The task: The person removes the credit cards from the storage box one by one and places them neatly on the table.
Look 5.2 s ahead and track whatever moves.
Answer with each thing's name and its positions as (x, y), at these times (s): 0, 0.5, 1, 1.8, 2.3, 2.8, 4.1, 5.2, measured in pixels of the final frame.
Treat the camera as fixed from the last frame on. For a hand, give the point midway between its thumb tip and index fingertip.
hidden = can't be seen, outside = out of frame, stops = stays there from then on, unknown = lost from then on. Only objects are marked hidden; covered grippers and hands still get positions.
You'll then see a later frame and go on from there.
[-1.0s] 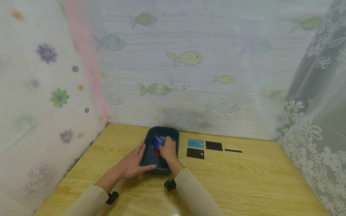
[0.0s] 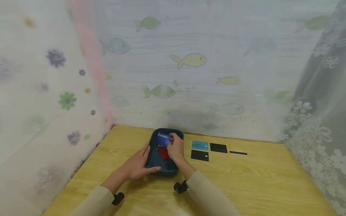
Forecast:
dark blue card with silver stripe: (164, 140) (165, 144) (170, 146) (185, 147) (198, 151) (208, 155) (218, 155) (216, 154)
right hand: (167, 137) (169, 141) (177, 143) (192, 144) (206, 148) (215, 152) (224, 154) (220, 154)

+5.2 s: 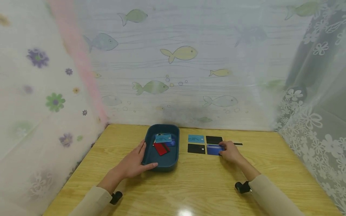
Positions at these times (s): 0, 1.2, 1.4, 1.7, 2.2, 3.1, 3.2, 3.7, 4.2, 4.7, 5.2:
light blue VIP card: (163, 138) (163, 138) (163, 138) (163, 138) (163, 138) (163, 138) (163, 138) (162, 138) (161, 139) (159, 141) (157, 143)
right hand: (218, 149) (219, 150) (219, 150) (218, 148) (202, 143) (172, 139) (170, 139) (163, 137) (163, 134) (161, 137) (161, 141)

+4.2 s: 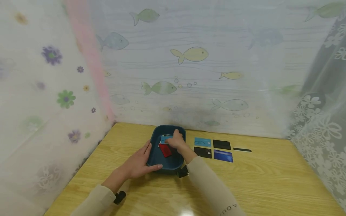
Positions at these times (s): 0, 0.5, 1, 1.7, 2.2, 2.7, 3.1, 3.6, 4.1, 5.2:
light blue VIP card: (167, 140) (165, 142) (163, 144) (161, 147) (161, 146) (161, 146) (161, 147) (161, 146) (166, 147) (174, 149)
right hand: (169, 135) (167, 138) (167, 142) (166, 148) (166, 145) (166, 144) (164, 143) (165, 141) (170, 143) (177, 146)

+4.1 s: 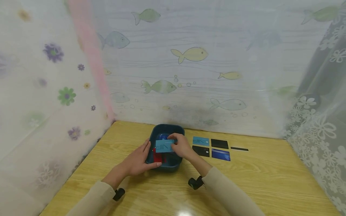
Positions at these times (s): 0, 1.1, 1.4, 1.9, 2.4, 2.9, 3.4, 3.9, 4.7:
light blue VIP card: (165, 146) (173, 148) (176, 149) (181, 150) (192, 150) (207, 153) (223, 154) (234, 154) (245, 155)
right hand: (168, 141) (176, 144) (179, 145) (184, 146) (195, 146) (210, 149) (225, 151) (236, 150) (247, 152)

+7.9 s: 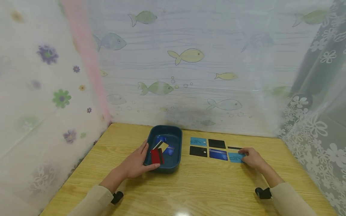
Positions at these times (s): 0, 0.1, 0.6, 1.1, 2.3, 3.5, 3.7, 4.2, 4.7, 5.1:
right hand: (239, 156) (240, 156) (240, 155) (231, 150) (196, 146) (165, 151) (160, 154) (155, 152) (157, 151) (157, 154)

